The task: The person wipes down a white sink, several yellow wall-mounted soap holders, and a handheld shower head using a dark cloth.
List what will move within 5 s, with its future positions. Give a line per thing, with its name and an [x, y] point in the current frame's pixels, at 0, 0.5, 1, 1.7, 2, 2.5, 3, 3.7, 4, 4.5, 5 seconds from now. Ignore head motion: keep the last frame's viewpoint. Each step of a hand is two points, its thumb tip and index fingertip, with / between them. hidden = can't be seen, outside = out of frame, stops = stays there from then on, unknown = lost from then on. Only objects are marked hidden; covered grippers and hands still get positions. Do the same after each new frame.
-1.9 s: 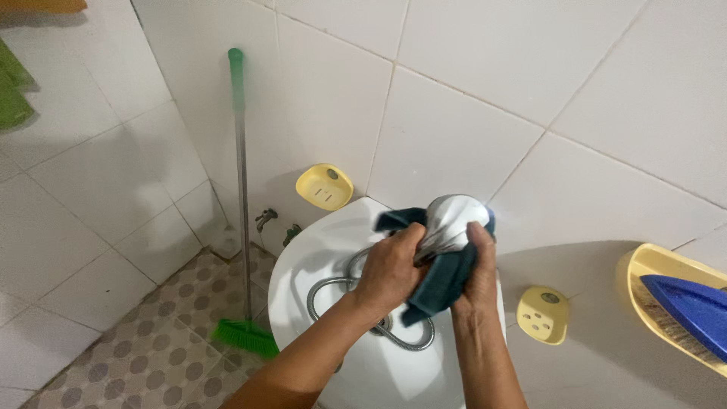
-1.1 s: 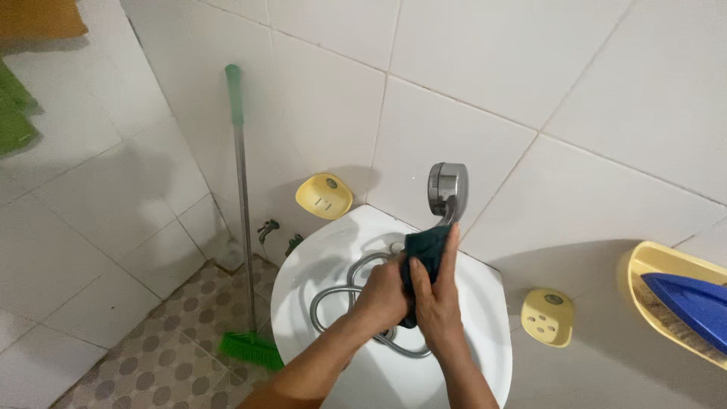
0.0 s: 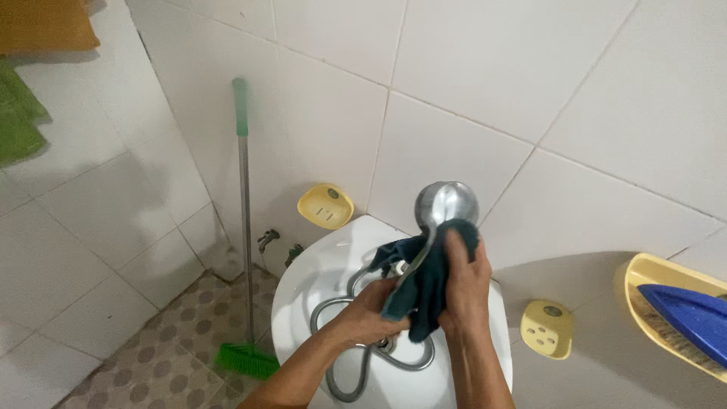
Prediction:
chrome handheld shower head with hose: [443, 211] [449, 217] [455, 212] [460, 207] [459, 202] [454, 220] [438, 222] [467, 283] [458, 240] [461, 228] [455, 223]
dark green cloth: [429, 278] [438, 279] [441, 272] [452, 258] [437, 268] [454, 272] [448, 247] [478, 322] [454, 314] [455, 307] [439, 311]
left hand: [417, 320]/[417, 294] [409, 304]/[410, 289] [416, 297]/[412, 285] [416, 293]/[416, 280] [407, 301]/[408, 289] [415, 322]/[422, 299] [414, 302]/[405, 284] [402, 313]/[414, 295] [417, 311]/[419, 301] [423, 322]/[432, 308] [428, 320]/[436, 297]
right hand: [449, 236]/[449, 229] [478, 211]/[464, 214] [474, 209]/[485, 195] [499, 193]/[489, 197] [467, 218]/[480, 197] [508, 210]/[481, 216] [457, 236]/[457, 210] [474, 217]/[449, 234] [490, 239]/[432, 232] [495, 221]/[472, 228] [477, 226]/[477, 207]

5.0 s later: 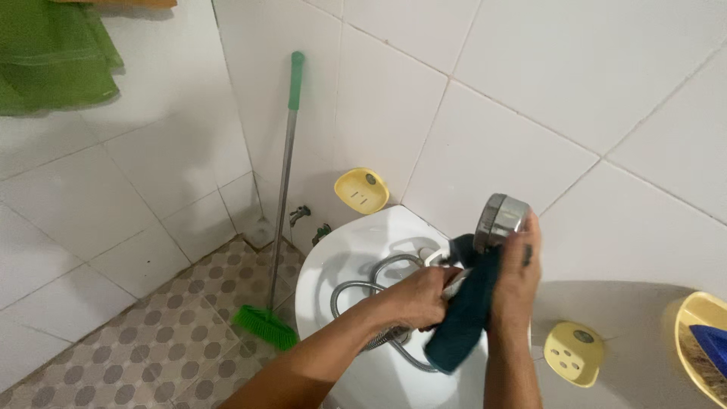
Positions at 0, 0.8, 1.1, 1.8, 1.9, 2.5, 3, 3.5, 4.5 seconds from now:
chrome handheld shower head with hose: [498, 224] [505, 248] [501, 240] [496, 227] [492, 225] [492, 228] [480, 230] [464, 219] [471, 221]
dark green cloth: [468, 307] [510, 304] [507, 294] [469, 291] [477, 291] [476, 280] [486, 294] [507, 280] [478, 255]
left hand: [454, 315]/[464, 294] [454, 330]/[452, 322] [465, 313]/[460, 305] [463, 301]/[459, 288] [458, 304]/[459, 284] [458, 303]/[459, 292] [455, 295]/[454, 266] [434, 264]/[444, 251] [456, 289]/[458, 277]
right hand: [524, 228]/[525, 211] [566, 218]/[524, 227] [569, 221]/[507, 225] [497, 234]/[538, 221] [523, 227]/[521, 226] [491, 234]/[527, 219] [560, 241]/[515, 239] [517, 278]/[523, 271] [513, 230]/[517, 216]

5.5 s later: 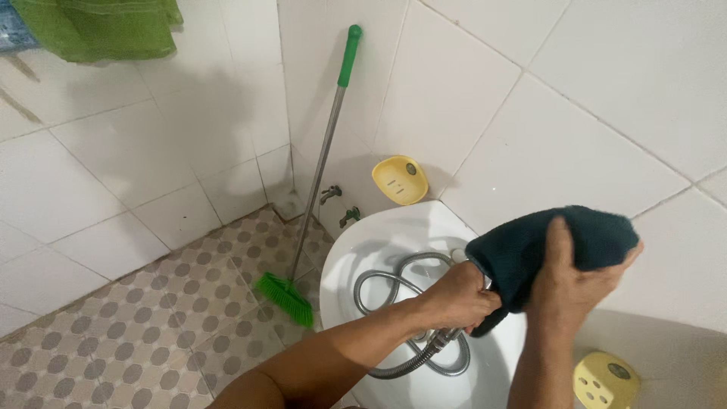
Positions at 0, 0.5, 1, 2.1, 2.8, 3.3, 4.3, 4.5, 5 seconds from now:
chrome handheld shower head with hose: [543, 244] [563, 252] [536, 206] [463, 147] [446, 200] [449, 234] [372, 174] [302, 138] [408, 204]
dark green cloth: [540, 250] [550, 302] [516, 283] [436, 296] [449, 307] [470, 281] [463, 306] [479, 331] [441, 262]
left hand: [492, 302]/[473, 315] [507, 305]/[513, 285] [495, 243]/[492, 254] [469, 189]/[456, 176] [431, 231]/[418, 220] [439, 266]/[440, 249] [361, 219]/[345, 210] [312, 182]/[298, 177] [425, 231]/[422, 240]
right hand: [561, 224]/[592, 224] [551, 246]/[539, 237] [505, 238]/[499, 225] [439, 285]/[449, 274] [456, 290]/[459, 276] [469, 264]/[474, 251] [465, 301]/[468, 290] [480, 322]/[482, 316] [433, 258]/[437, 244]

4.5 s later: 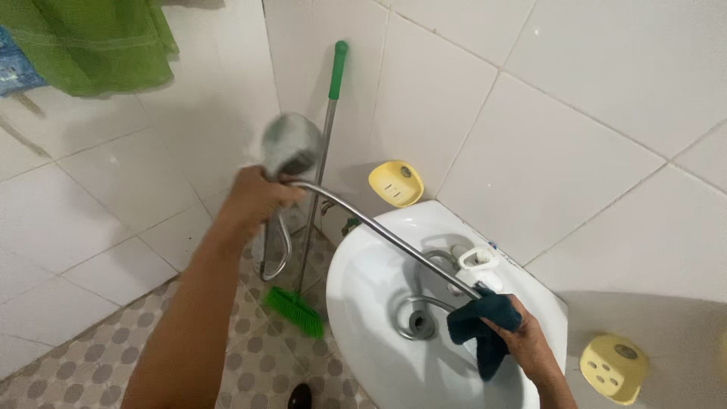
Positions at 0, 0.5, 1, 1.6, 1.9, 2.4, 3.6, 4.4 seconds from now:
chrome handheld shower head with hose: [289, 149] [399, 204] [406, 205] [419, 188] [377, 175] [404, 172] [362, 151] [354, 168]
dark green cloth: [482, 324] [437, 258] [435, 280] [451, 252] [431, 292] [431, 253] [410, 311] [392, 307]
left hand: [302, 191]/[289, 187] [417, 229]/[416, 239] [435, 232]/[431, 240] [437, 227]/[435, 232] [404, 212]/[402, 216] [430, 209]/[429, 215] [388, 189]/[385, 196] [379, 208]/[377, 207]
right hand: [483, 315]/[484, 309] [428, 255]/[431, 240] [430, 275]/[432, 271] [436, 255]/[434, 245] [423, 294]/[424, 288] [438, 258]/[429, 248] [409, 305]/[402, 325] [390, 307]/[385, 299]

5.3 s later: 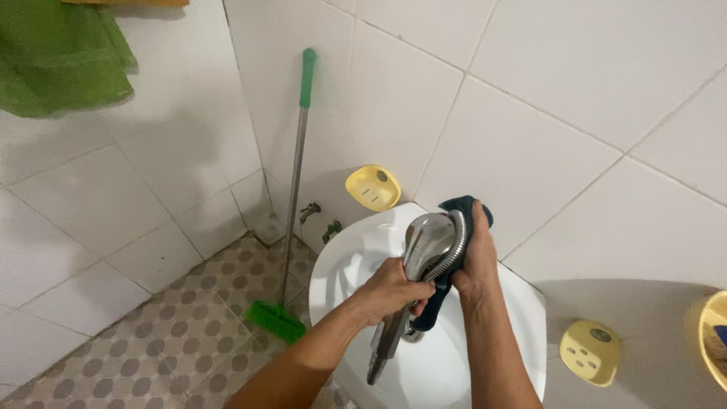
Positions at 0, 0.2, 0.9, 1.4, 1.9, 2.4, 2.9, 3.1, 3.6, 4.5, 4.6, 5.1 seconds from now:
chrome handheld shower head with hose: [427, 243] [422, 239] [425, 228] [449, 239] [457, 229] [449, 230] [469, 245] [464, 248] [456, 208] [463, 222] [467, 224] [475, 282]
dark green cloth: [458, 244] [449, 268] [474, 253] [467, 267] [476, 253] [463, 235] [500, 234] [490, 250] [464, 210] [460, 236] [485, 233] [500, 300]
left hand: [432, 293]/[428, 296] [435, 283]/[428, 285] [429, 265]/[418, 274] [443, 281]/[429, 274] [441, 273]/[435, 268] [434, 269]/[431, 265] [446, 303]/[435, 294] [447, 310]/[432, 308] [456, 271]/[447, 269] [447, 275]/[438, 270] [450, 274]/[441, 267] [440, 310]/[434, 302]
right hand: [481, 205]/[446, 212] [478, 229]/[447, 232] [497, 228]/[490, 223] [490, 192]/[470, 199] [479, 185]/[480, 202] [452, 196]/[463, 194] [483, 222]/[479, 209] [477, 223]/[469, 206] [443, 204]/[457, 178] [437, 233]/[463, 207] [464, 214]/[485, 191] [491, 231]/[464, 247]

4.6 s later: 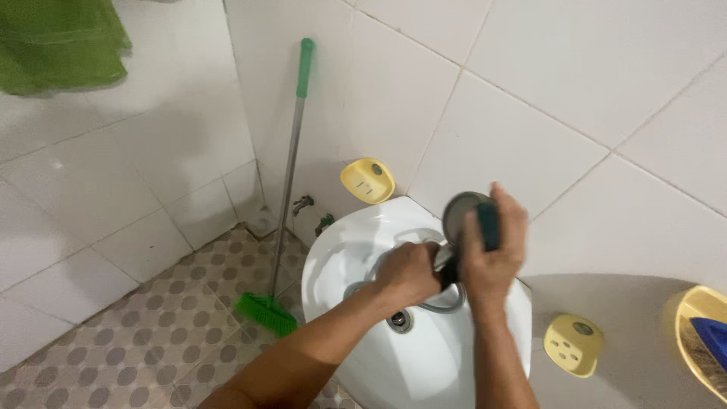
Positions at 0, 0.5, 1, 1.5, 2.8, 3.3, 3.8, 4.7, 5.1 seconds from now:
chrome handheld shower head with hose: [463, 222] [469, 279] [470, 244] [473, 230] [477, 244] [469, 238] [458, 231] [473, 257] [475, 264]
dark green cloth: [483, 229] [495, 296] [464, 251] [468, 260] [469, 260] [473, 241] [535, 246] [490, 280] [514, 246]
left hand: [445, 270]/[436, 263] [434, 305]/[428, 297] [453, 292]/[442, 272] [447, 286]/[442, 278] [441, 308]/[439, 302] [442, 288]/[435, 290] [443, 288]/[437, 283] [439, 313]/[439, 305] [443, 315]/[440, 309]
right hand: [463, 211]/[485, 189] [489, 229]/[460, 243] [486, 244]/[506, 220] [507, 218]/[468, 215] [506, 210]/[486, 214] [444, 253]/[503, 231] [598, 262]/[559, 237] [509, 271]/[481, 260] [510, 231]/[500, 237]

